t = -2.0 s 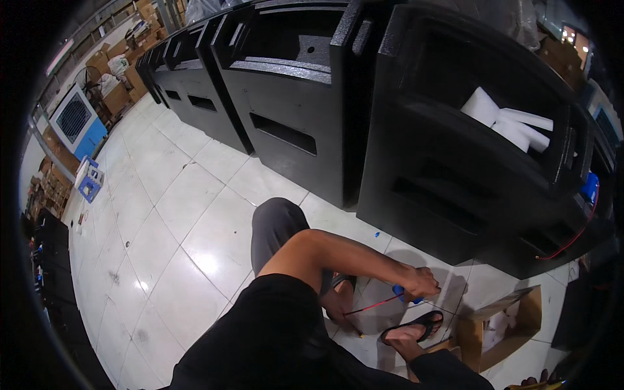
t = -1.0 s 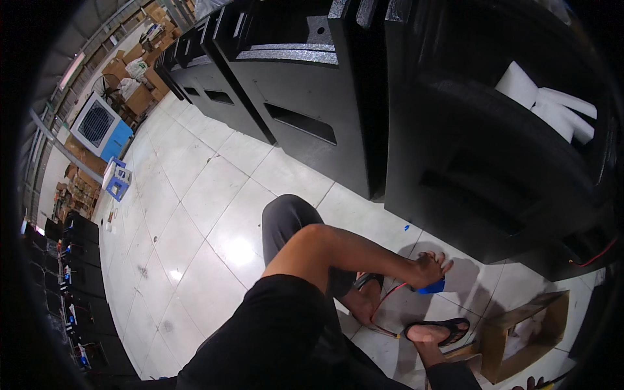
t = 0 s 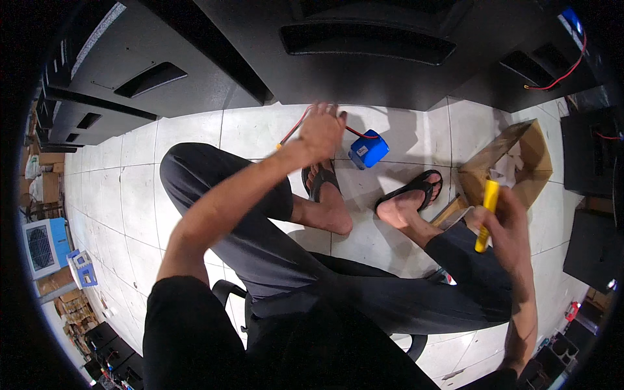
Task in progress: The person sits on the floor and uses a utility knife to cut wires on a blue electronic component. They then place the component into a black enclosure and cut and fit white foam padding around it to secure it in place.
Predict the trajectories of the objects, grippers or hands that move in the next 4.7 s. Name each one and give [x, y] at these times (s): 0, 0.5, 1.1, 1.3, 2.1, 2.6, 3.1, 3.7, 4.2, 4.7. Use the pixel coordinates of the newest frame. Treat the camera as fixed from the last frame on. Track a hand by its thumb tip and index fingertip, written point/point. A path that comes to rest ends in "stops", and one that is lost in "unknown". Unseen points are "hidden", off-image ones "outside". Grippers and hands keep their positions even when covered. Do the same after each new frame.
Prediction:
yellow utility knife: [487, 213] [443, 186] [444, 186] [444, 187] [401, 179] [398, 180] stops
left hand: [336, 135]/[339, 112] [367, 166]/[368, 136] [362, 163]/[371, 133] [363, 165]/[372, 135] [371, 167]/[373, 134] stops
right hand: [479, 211]/[484, 198] [442, 203]/[452, 191] [442, 182]/[433, 184] [437, 189]/[434, 183] [400, 195]/[408, 174] [396, 190]/[405, 173] stops

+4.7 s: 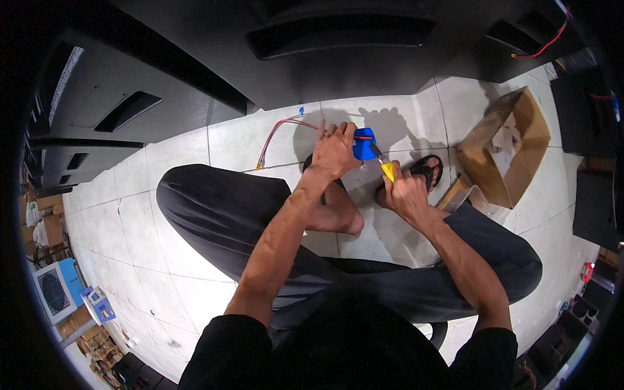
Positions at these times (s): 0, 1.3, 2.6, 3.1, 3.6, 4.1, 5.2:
blue battery pack with red and black wires: [363, 144] [356, 145] [351, 140] stops
yellow utility knife: [387, 170] [406, 150] [392, 143] [391, 140] [390, 141] [391, 142] [394, 137]
left hand: [357, 160]/[352, 130] [348, 158]/[358, 122] [360, 161]/[358, 150] [365, 156]/[359, 148] [362, 156]/[358, 153] [361, 157]/[359, 153] [363, 155]/[345, 142]
right hand: [385, 180]/[396, 160] [409, 157]/[405, 148] [385, 150]/[399, 145] [384, 149]/[398, 142] [382, 149]/[395, 142] [383, 151]/[397, 142] [385, 143]/[398, 139]

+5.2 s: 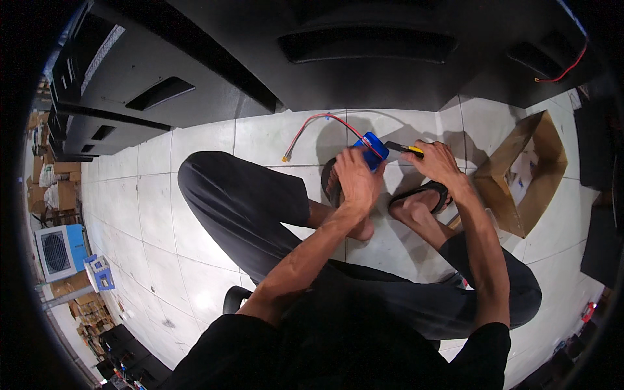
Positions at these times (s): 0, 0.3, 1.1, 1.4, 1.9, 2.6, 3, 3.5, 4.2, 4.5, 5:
yellow utility knife: [413, 151] [416, 152] [405, 144] [413, 139] [419, 149] [410, 149] [404, 147] [404, 148] [405, 149] [407, 154] [406, 168]
left hand: [381, 165]/[365, 150] [386, 166]/[371, 131] [380, 174]/[350, 149] [381, 172]/[352, 142] [386, 167]/[379, 158] [385, 168]/[354, 146] stops
right hand: [404, 155]/[417, 153] [408, 151]/[419, 154] [393, 147]/[413, 144] [399, 140]/[415, 144] [408, 148]/[423, 154] [399, 149]/[415, 153] [393, 149]/[412, 152] [395, 152]/[410, 147] [396, 153]/[412, 148] [398, 156]/[414, 154] [400, 165]/[412, 176]

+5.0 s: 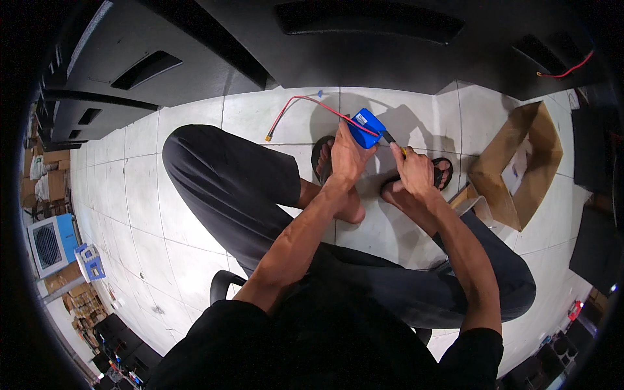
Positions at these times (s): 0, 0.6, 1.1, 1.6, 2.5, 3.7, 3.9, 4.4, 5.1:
blue battery pack with red and black wires: [366, 129] [365, 129] [365, 129] [365, 130] [367, 130] [369, 130] [361, 127] [364, 135] [427, 140]
yellow utility knife: [401, 150] [391, 153] [388, 154] [398, 153] [397, 151] [408, 144] [403, 143] [387, 139] [448, 135]
left hand: [375, 146]/[349, 124] [373, 150]/[346, 111] [374, 151]/[348, 128] [374, 151]/[348, 131] [374, 152]/[351, 129] [377, 149]/[351, 125] [371, 139]/[338, 111] [374, 139]/[344, 121] [435, 146]/[403, 114]
right hand: [394, 147]/[406, 159] [389, 147]/[395, 165] [387, 144]/[390, 164] [387, 139]/[395, 157] [386, 134]/[386, 139] [396, 142]/[410, 146] [390, 145]/[403, 139] [389, 147]/[395, 129] [450, 143]/[457, 122]

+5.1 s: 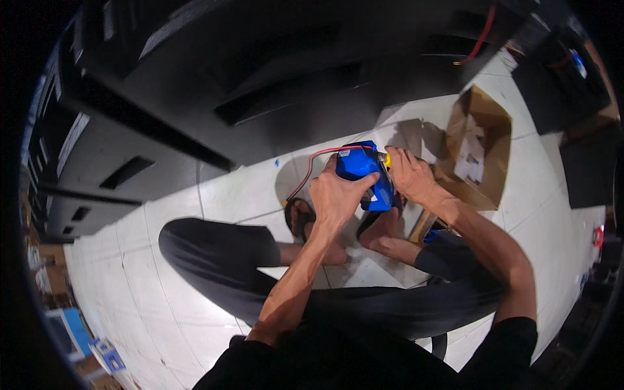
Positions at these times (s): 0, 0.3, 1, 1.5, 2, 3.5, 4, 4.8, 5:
blue battery pack with red and black wires: [366, 175] [446, 162] [438, 165] [351, 178] [343, 190] stops
yellow utility knife: [388, 161] [462, 153] [512, 167] [508, 166] [488, 150] [542, 200] [496, 282] [474, 272] hidden
left hand: [375, 177]/[342, 161] [455, 162]/[423, 144] [442, 176]/[419, 145] [356, 196]/[334, 165] [304, 193]/[303, 185] [333, 143]/[351, 118] [251, 178]/[253, 156] [262, 189]/[262, 201] [299, 181]/[287, 189]
right hand: [392, 167]/[391, 147] [460, 163]/[465, 144] [508, 153]/[507, 162] [499, 165]/[498, 162] [479, 151]/[477, 147] [545, 187]/[540, 188] [503, 275]/[496, 272] [474, 279]/[474, 278] [479, 287]/[479, 288]

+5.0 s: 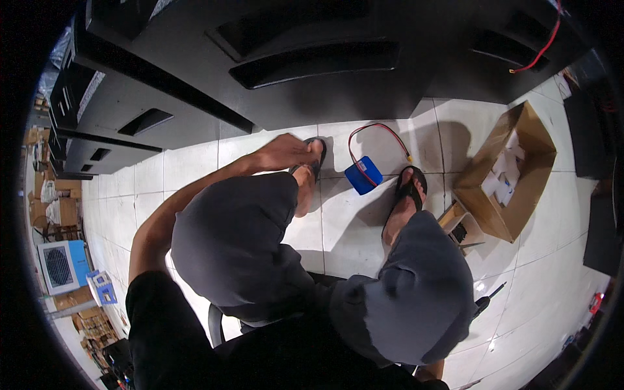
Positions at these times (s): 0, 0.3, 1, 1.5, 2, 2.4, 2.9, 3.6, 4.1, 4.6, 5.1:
blue battery pack with red and black wires: [364, 175] [364, 175] [360, 182] [375, 186] [372, 185] [372, 183] [361, 184] [308, 197] [300, 194] [318, 210] [363, 231]
left hand: [315, 157]/[302, 162] [358, 139]/[355, 149] [413, 175]/[407, 181] [357, 204]/[397, 167] [353, 191]/[377, 174] [356, 190]/[381, 173] [356, 195]/[376, 171] [320, 202]/[329, 169] [316, 203]/[317, 169] [303, 212]/[324, 171] [242, 143]/[243, 137]
right hand: [473, 312]/[473, 312] [477, 317]/[475, 318] [428, 206]/[430, 195] [382, 195]/[384, 177] [392, 199]/[395, 191] [418, 185]/[419, 179] [563, 153]/[551, 138] [277, 28]/[283, 46] [266, 31]/[284, 34] [302, 240]/[321, 162] [360, 253]/[358, 173]

